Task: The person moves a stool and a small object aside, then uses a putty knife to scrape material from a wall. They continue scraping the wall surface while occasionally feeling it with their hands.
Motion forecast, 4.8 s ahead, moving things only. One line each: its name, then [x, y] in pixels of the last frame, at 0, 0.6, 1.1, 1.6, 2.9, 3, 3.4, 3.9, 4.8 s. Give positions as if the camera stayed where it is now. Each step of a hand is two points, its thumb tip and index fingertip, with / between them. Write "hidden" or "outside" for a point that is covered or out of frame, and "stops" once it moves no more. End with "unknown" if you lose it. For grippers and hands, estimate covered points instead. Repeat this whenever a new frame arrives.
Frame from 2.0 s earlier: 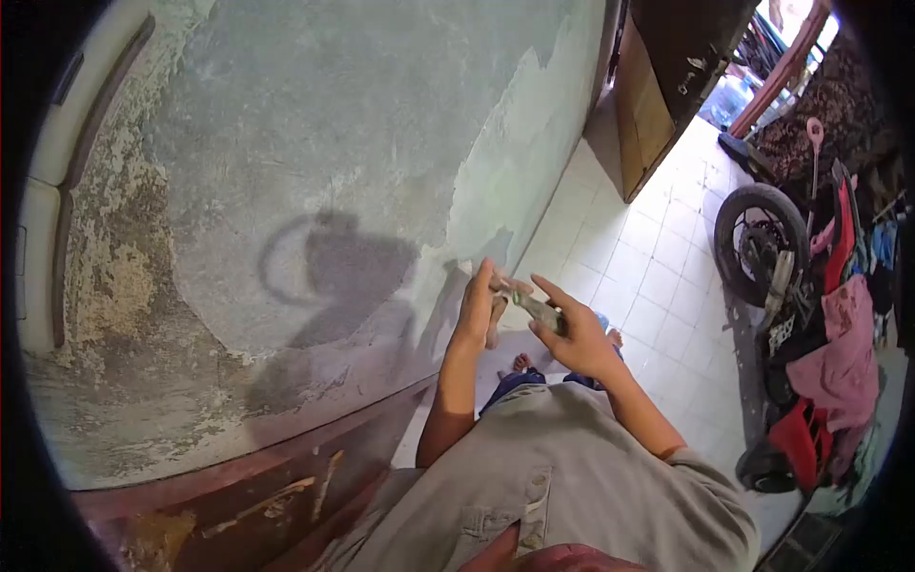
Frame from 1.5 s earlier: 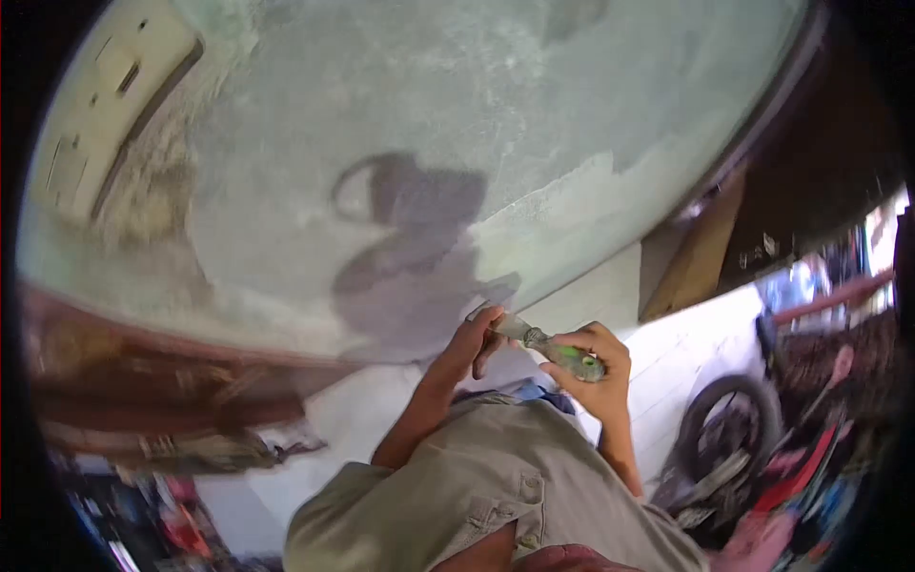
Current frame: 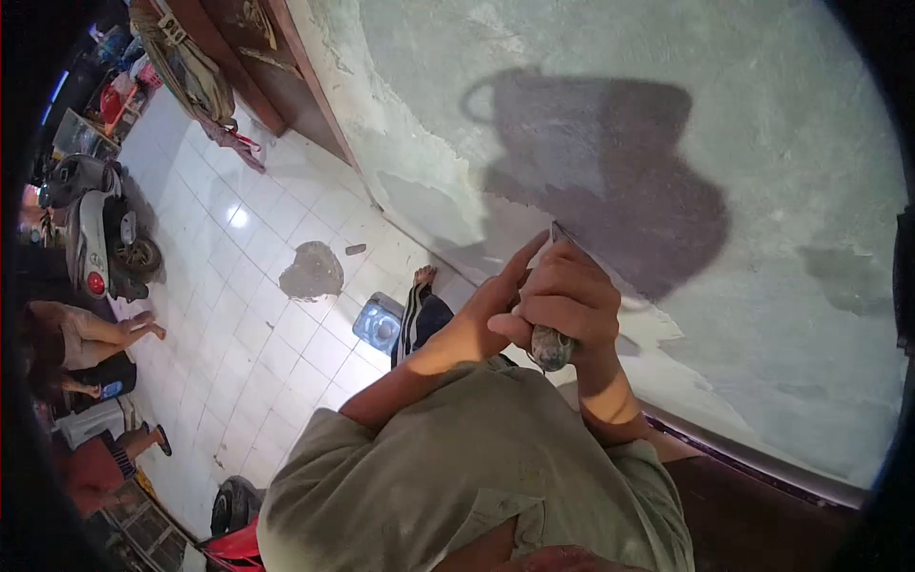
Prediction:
putty knife with green handle: [553, 293] [583, 289] [551, 277] [565, 305] [495, 320] [521, 286] [525, 298] [482, 282] [499, 328]
left hand: [543, 303]/[545, 235] [585, 336]/[565, 242] [568, 335]/[561, 260] [566, 350]/[570, 338] [475, 325]/[479, 291] [471, 333]/[472, 293] [505, 325]/[506, 291] [470, 303]/[470, 287] [513, 324]/[521, 294]
right hand: [487, 334]/[533, 313] [569, 368]/[579, 323] [497, 342]/[534, 328] [516, 364]/[530, 348] [452, 403]/[497, 395] [469, 350]/[513, 353] [476, 349]/[505, 342] [446, 361]/[449, 328] [453, 404]/[465, 369]

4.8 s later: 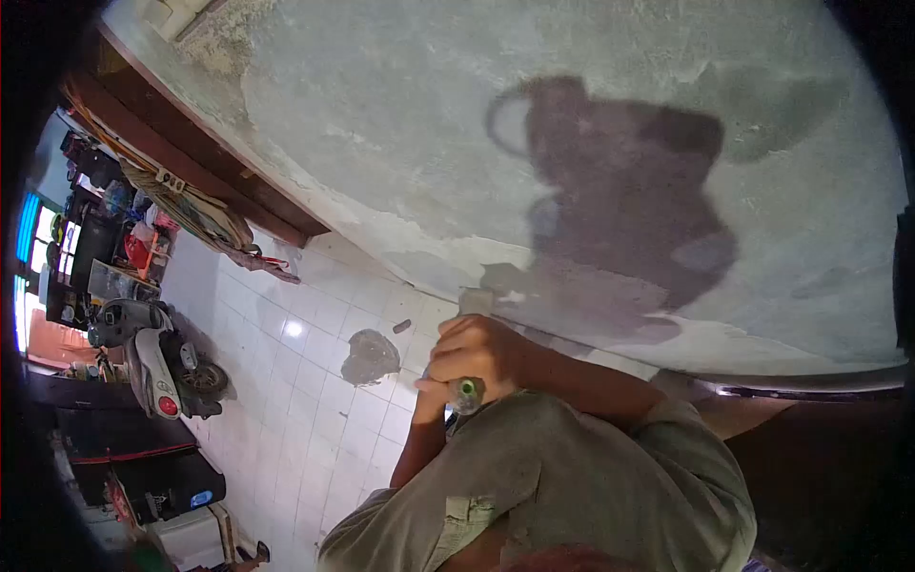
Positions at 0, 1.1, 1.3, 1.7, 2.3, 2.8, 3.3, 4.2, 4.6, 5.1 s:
putty knife with green handle: [470, 343] [622, 327] [614, 330] [608, 352] [602, 313] [628, 337] [710, 355] [700, 360] [704, 374] [694, 359]
left hand: [491, 338]/[493, 311] [598, 340]/[564, 268] [593, 343]/[564, 271] [590, 342]/[565, 270] [585, 347]/[562, 273] [582, 340]/[568, 282] [634, 379]/[636, 307] [639, 379]/[626, 300] [646, 378]/[630, 293] [643, 374]/[630, 289]
right hand: [439, 412]/[440, 381] [583, 398]/[616, 375] [568, 402]/[606, 383] [563, 430]/[603, 415] [574, 353]/[597, 348] [582, 390]/[617, 384] [718, 411]/[709, 388] [674, 415]/[682, 411] [679, 415]/[685, 401] [644, 384]/[670, 374]

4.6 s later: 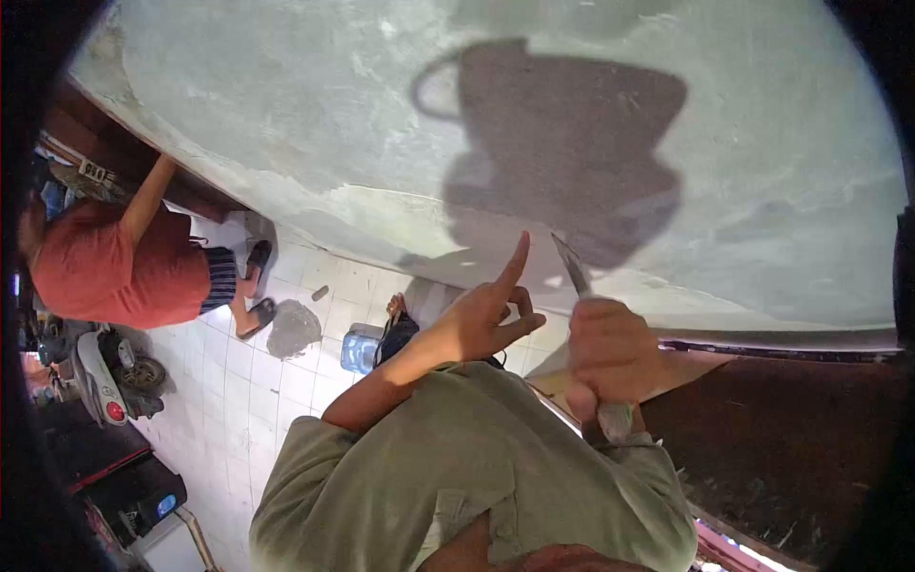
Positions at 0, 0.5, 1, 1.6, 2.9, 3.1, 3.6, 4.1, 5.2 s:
putty knife with green handle: [590, 315] [586, 300] [571, 299] [547, 388] [398, 330] [401, 320] [392, 253] [411, 244] [407, 250]
left hand: [539, 324]/[514, 232] [536, 320]/[514, 228] [524, 317]/[511, 234] [353, 202]/[316, 181] [376, 316]/[382, 300] [381, 304]/[382, 287] [401, 255]/[386, 209] [410, 261]/[376, 202] [411, 267]/[375, 203]
right hand: [555, 362]/[576, 348] [528, 329]/[558, 318] [542, 325]/[562, 340] [507, 374]/[526, 385] [388, 393]/[398, 367] [402, 377]/[404, 358] [398, 303]/[378, 241] [425, 280]/[426, 236] [414, 282]/[415, 236]

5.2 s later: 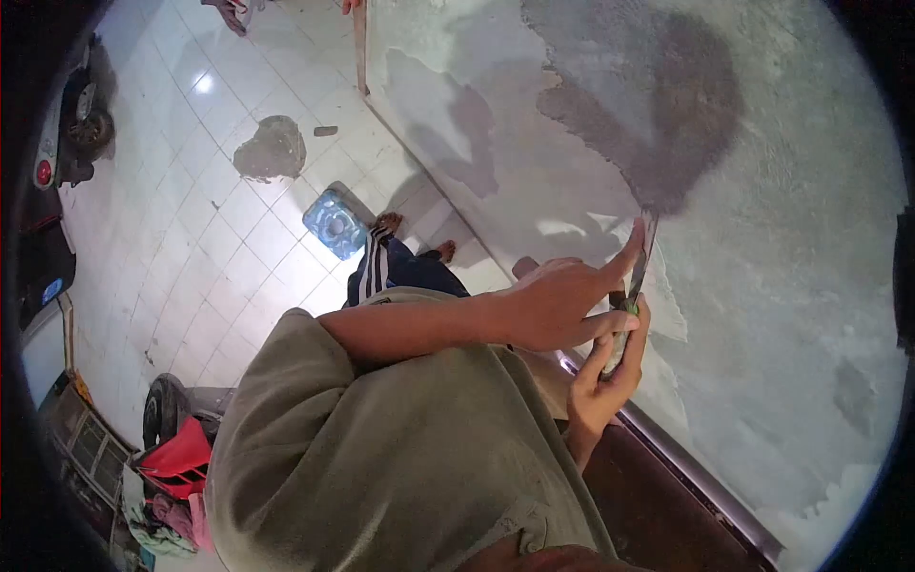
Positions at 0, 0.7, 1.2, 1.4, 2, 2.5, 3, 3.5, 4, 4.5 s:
putty knife with green handle: [632, 300] [625, 282] [625, 291] [612, 259] [594, 245] [591, 322] [610, 407] [579, 479] [581, 484] [603, 418]
small gray-brown sanding piece: [525, 267] [520, 260] [524, 264] [528, 274] [538, 306] [545, 331] [567, 400] [552, 475] [561, 483] [573, 414]
left hand: [627, 320]/[629, 216] [619, 312]/[626, 215] [617, 311]/[620, 212] [612, 288]/[606, 189] [589, 251]/[580, 172] [583, 333]/[595, 311] unknown
right hand: [612, 329]/[645, 292] [607, 317]/[634, 280] [602, 320]/[630, 282] [598, 297]/[624, 261] [586, 288]/[606, 256] [532, 345]/[551, 330] [556, 412]/[568, 417] [546, 483]/[549, 479] [553, 492]/[561, 482] [573, 428]/[583, 423]

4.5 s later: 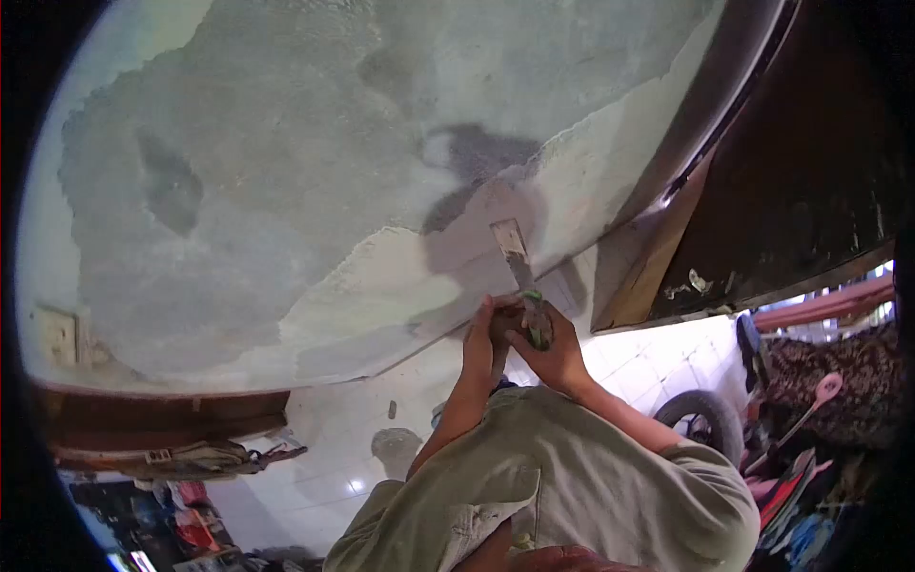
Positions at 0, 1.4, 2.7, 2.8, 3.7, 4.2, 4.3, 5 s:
putty knife with green handle: [526, 286] [528, 200] [528, 204] [532, 201] [537, 201] [542, 192] stops
left hand: [484, 300]/[516, 297] [525, 189]/[545, 208] [523, 197]/[538, 214] [526, 192]/[541, 211] [531, 193]/[546, 212] [537, 187]/[552, 201] stops
right hand: [512, 336]/[528, 313] [505, 232]/[547, 189] [512, 248]/[548, 194] [514, 247]/[547, 195] [524, 251]/[547, 195] [526, 245]/[551, 190] [526, 246]/[551, 190] [529, 241]/[557, 186]

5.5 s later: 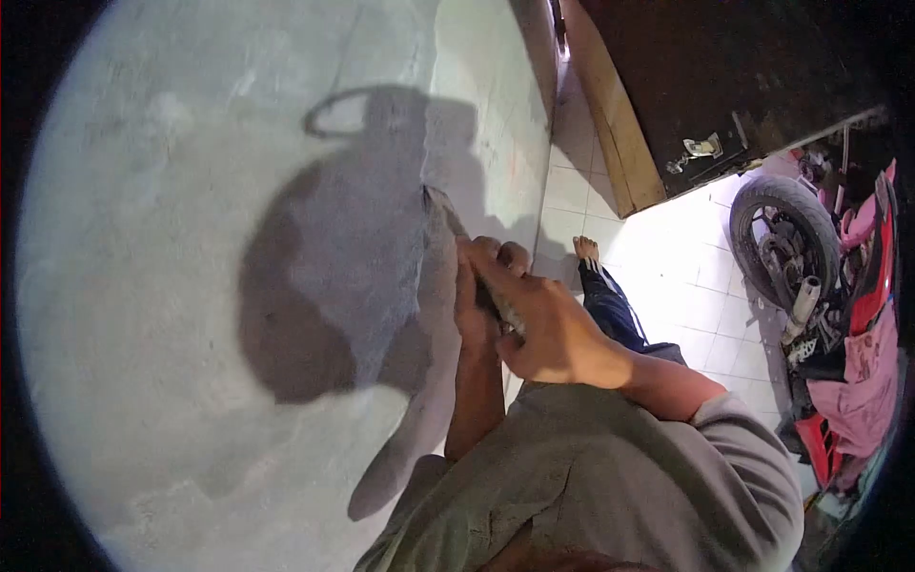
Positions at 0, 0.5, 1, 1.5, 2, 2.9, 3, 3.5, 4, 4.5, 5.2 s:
putty knife with green handle: [472, 257] [472, 244] [476, 244] [471, 251] [472, 232] [478, 217] [472, 218] [471, 220] [474, 222] [475, 223] [482, 239]
left hand: [459, 258]/[487, 255] [458, 252]/[493, 250] [454, 238]/[496, 244] [451, 241]/[494, 244] [452, 229]/[493, 231] [454, 202]/[498, 209] [448, 213]/[495, 220] [443, 201]/[489, 206] [448, 211]/[488, 214] [451, 208]/[492, 207] [471, 199]/[491, 228]
right hand: [514, 334]/[481, 247] [513, 324]/[476, 232] [519, 318]/[478, 228] [513, 318]/[476, 227] [517, 314]/[478, 219] [517, 288]/[479, 194] [517, 297]/[476, 200] [506, 290]/[477, 192] [517, 291]/[478, 193] [523, 289]/[482, 187] [516, 312]/[500, 219]

